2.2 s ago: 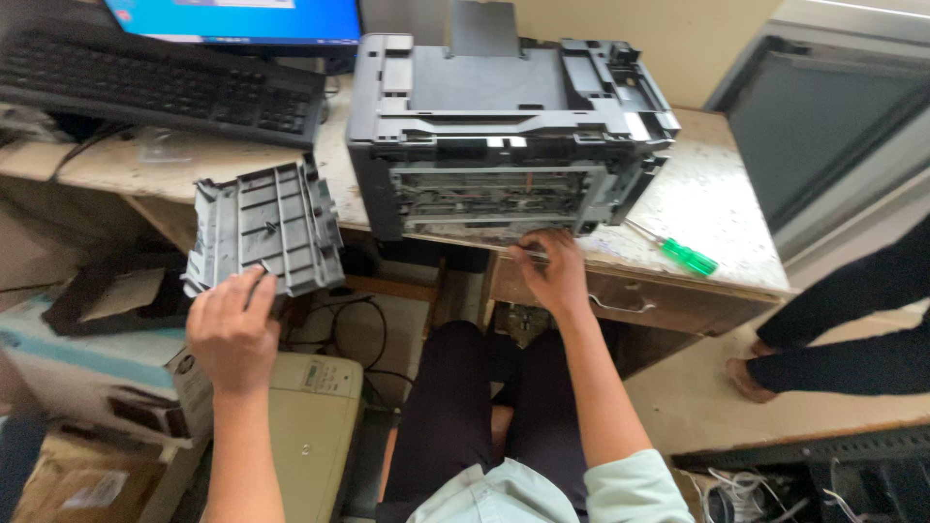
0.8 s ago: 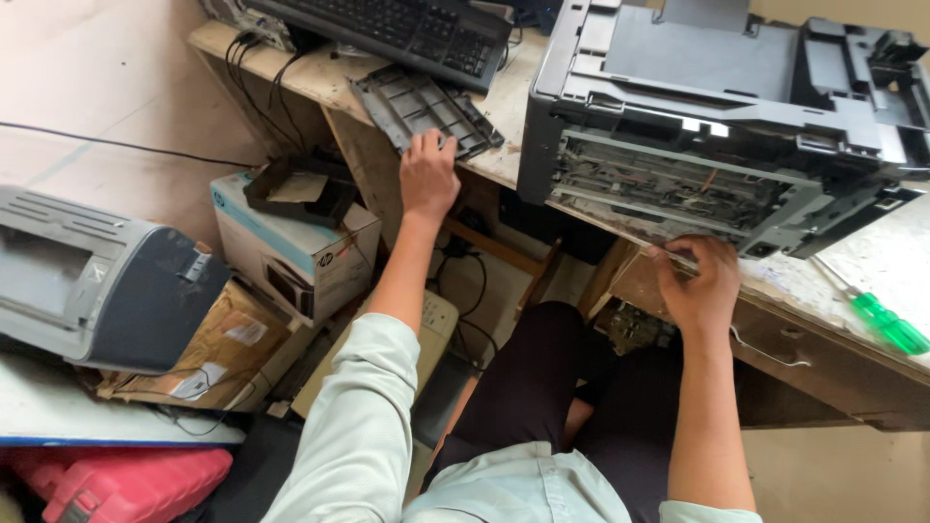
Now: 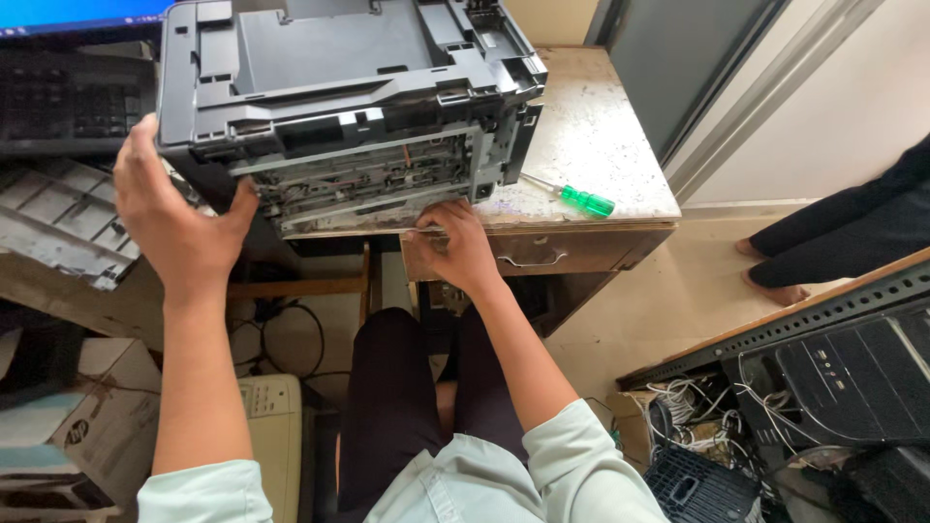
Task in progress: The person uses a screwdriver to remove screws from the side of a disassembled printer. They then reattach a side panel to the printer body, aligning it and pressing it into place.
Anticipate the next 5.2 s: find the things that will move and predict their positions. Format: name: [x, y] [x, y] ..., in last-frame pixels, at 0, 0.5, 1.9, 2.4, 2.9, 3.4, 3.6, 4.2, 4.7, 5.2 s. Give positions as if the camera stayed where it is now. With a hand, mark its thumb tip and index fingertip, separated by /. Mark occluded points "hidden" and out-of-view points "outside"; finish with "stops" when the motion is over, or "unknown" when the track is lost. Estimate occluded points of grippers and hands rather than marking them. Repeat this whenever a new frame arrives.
black laser printer: [349, 116] [346, 112] [330, 105] [330, 105] [330, 105] [330, 105] [330, 105] [354, 101] [353, 104] [355, 120]
ribbed dark plastic panel: [65, 221] [65, 221] [65, 221] outside outside [296, 354] [474, 288] [622, 158] [602, 132] [604, 154]
left hand: [248, 182]/[156, 128] [243, 176]/[172, 131] [187, 235]/[152, 193] [37, 261]/[40, 235] outside [157, 419]/[144, 385] [363, 324]/[356, 298] [272, 193]/[191, 163] [278, 203]/[229, 182] [274, 206]/[230, 200]
right hand: [413, 234]/[425, 226] [408, 237]/[420, 228] [432, 224]/[376, 237] [338, 271]/[334, 257] [337, 291]/[337, 271] [415, 315]/[420, 260] [570, 269]/[574, 248] [642, 182]/[672, 182] [626, 190]/[607, 159] [646, 199]/[626, 174]

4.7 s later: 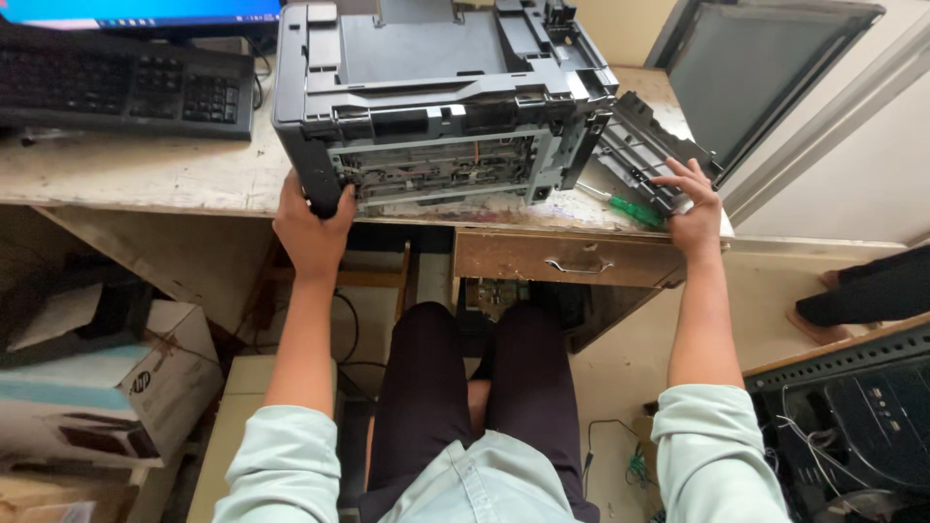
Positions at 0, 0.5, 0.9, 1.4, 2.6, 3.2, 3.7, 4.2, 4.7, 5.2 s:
black laser printer: [439, 102] [438, 115] [431, 127] [433, 114] [426, 113] [427, 108] [430, 104] [452, 110] [444, 105] [436, 123]
ribbed dark plastic panel: [654, 153] [655, 173] [653, 160] stops
wooden drawer with metal handle: [570, 260] [570, 260] [570, 260] [586, 285] [596, 312] stops
long green-handled screwdriver: hidden hidden hidden hidden hidden [549, 270] [549, 319] [626, 277] [596, 441] [561, 511]
left hand: [351, 188]/[312, 164] [347, 190]/[310, 180] [343, 206]/[300, 191] [351, 191]/[308, 180] [347, 190]/[304, 185] [347, 184]/[308, 181] [352, 183]/[313, 178] [354, 192]/[299, 158] [350, 193]/[304, 163] [351, 200]/[310, 169]
right hand: [670, 211]/[654, 180] [689, 223]/[671, 196] [685, 233]/[680, 230] [545, 307]/[562, 293] [550, 346]/[539, 343] [553, 271]/[550, 291] [558, 321]/[555, 328] [601, 268]/[583, 268] [559, 293]/[557, 295] [425, 469]/[454, 442]

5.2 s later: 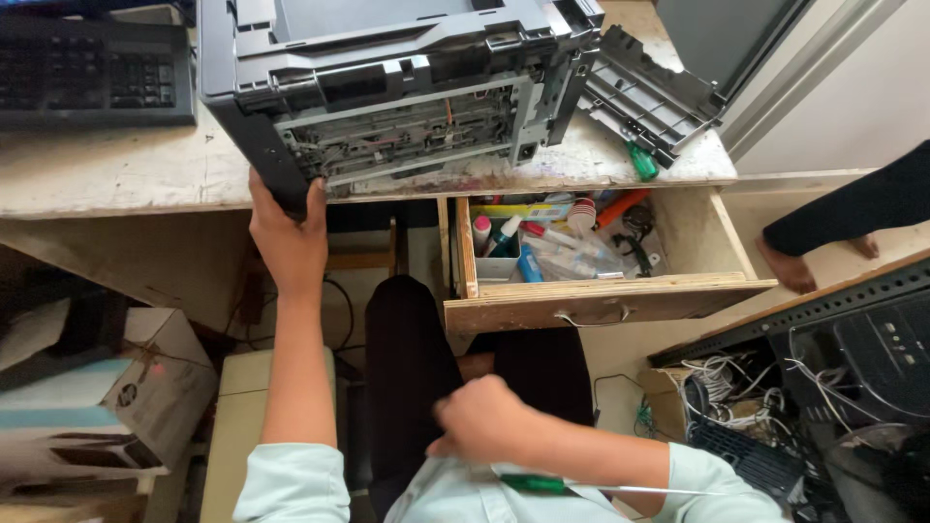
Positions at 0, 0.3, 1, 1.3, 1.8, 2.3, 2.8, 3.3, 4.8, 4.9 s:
black laser printer: [400, 76] [397, 55] [397, 55] [397, 55] [397, 55] [407, 42] [408, 49] [409, 57] [414, 57] [419, 58]
wooden drawer with metal handle: [599, 273] [599, 273] [602, 239] [574, 225] stops
long green-handled screwdriver: [581, 487] [566, 476] [541, 261] [515, 163] [473, 161] [439, 137] [430, 129] [402, 159] [413, 233] [377, 271]
left hand: [317, 179]/[264, 148] [405, 257]/[361, 221] [502, 238]/[501, 188] [417, 231]/[413, 182] [362, 173]/[352, 168] [265, 96]/[204, 53] [229, 93]/[227, 65] [210, 99]/[232, 62] [217, 98]/[231, 59] [221, 104]/[234, 63]
right hand: [435, 458]/[463, 425] [521, 486]/[527, 473] [577, 167]/[558, 176] [600, 113]/[592, 100] [439, 170]/[427, 171] [402, 129]/[405, 129] [392, 122]/[398, 129] [343, 148]/[349, 148] [375, 213]/[383, 220] [344, 237]/[352, 242]

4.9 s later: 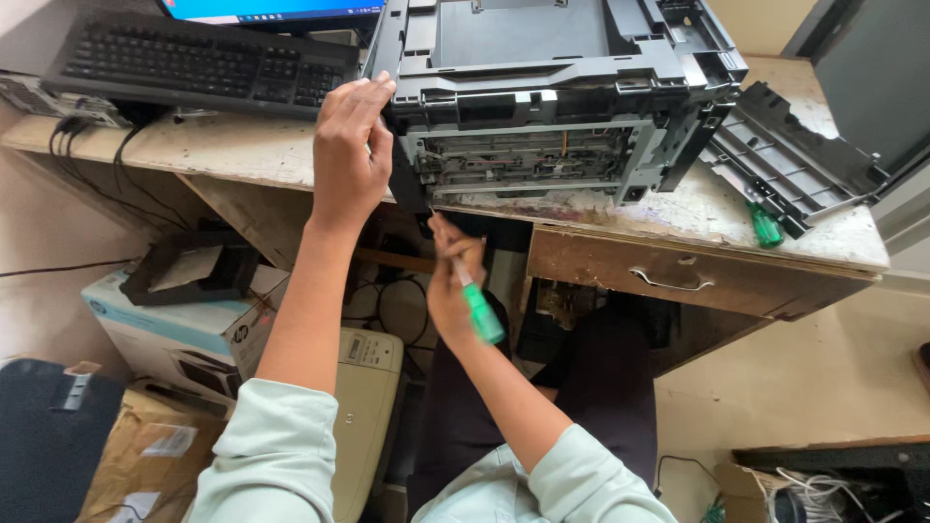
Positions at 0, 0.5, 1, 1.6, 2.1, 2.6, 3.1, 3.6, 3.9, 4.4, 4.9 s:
long green-handled screwdriver: [465, 279] [453, 283] [501, 252] [514, 224] [508, 255] [690, 195] [687, 161] [605, 198] [539, 252] [474, 304] [529, 207]
left hand: [374, 115]/[391, 84] [425, 186]/[358, 124] [424, 182]/[376, 122] [421, 183]/[375, 128] [416, 178]/[383, 143] [426, 180]/[389, 145] [434, 193]/[395, 162] [438, 196]/[399, 167] [436, 196]/[395, 165] stops
right hand: [442, 243]/[448, 249] [430, 247]/[430, 234] [469, 229]/[455, 220] [492, 214]/[473, 215] [481, 236]/[469, 226] [666, 180]/[641, 184] [659, 156]/[639, 161] [599, 201]/[567, 207] [510, 238]/[503, 235] [448, 273]/[458, 264] [509, 198]/[496, 207]

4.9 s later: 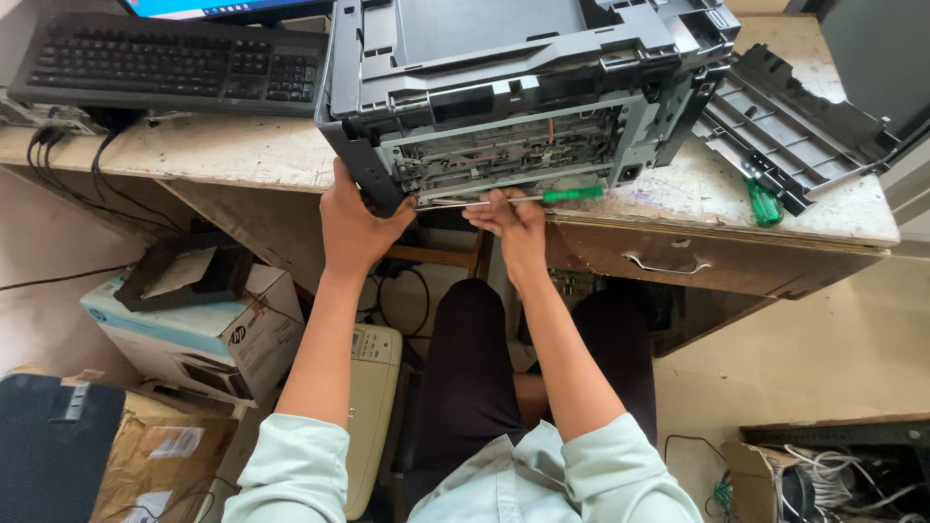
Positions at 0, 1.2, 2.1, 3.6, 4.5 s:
black laser printer: [520, 90] [529, 92] [521, 80] [467, 169] outside
long green-handled screwdriver: [520, 199] [522, 196] [511, 245] [632, 268] [717, 171]
left hand: [413, 198]/[372, 163] [380, 150]/[357, 94] [411, 188]/[380, 151] [236, 199]/[243, 133] outside
right hand: [499, 191]/[487, 201] [500, 188]/[486, 200] [506, 240]/[489, 269] [645, 244]/[609, 264] [646, 159]/[620, 154]

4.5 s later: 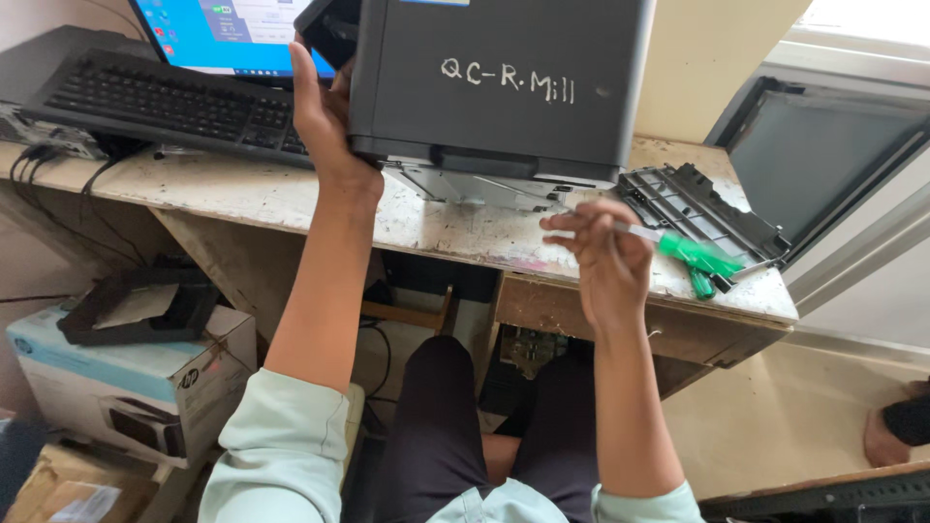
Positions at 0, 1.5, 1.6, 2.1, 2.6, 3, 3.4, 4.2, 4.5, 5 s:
black laser printer: [487, 87] [492, 78] [489, 74] [493, 79] [493, 84] [495, 68] [515, 92] [489, 119] [520, 254] [517, 237]
long green-handled screwdriver: [647, 235] [526, 217] [538, 219] [493, 210] [589, 247] [524, 204] [599, 303] [638, 338] [594, 422] [601, 393]
left hand: [290, 56]/[374, 37] [279, 60]/[302, 20] [277, 60]/[297, 18] [293, 65]/[301, 18] [290, 67]/[309, 27] [290, 61]/[295, 14] [307, 76]/[331, 39] [303, 130]/[290, 68] [320, 274]/[319, 206] [398, 306]/[378, 260]
right hand: [599, 224]/[581, 218] [522, 228]/[522, 221] [541, 232]/[543, 227] [502, 205]/[496, 223] [552, 211]/[564, 226] [523, 204]/[514, 228] [552, 234]/[555, 234] [662, 279]/[631, 270] [662, 347]/[620, 328] [623, 354]/[608, 327]

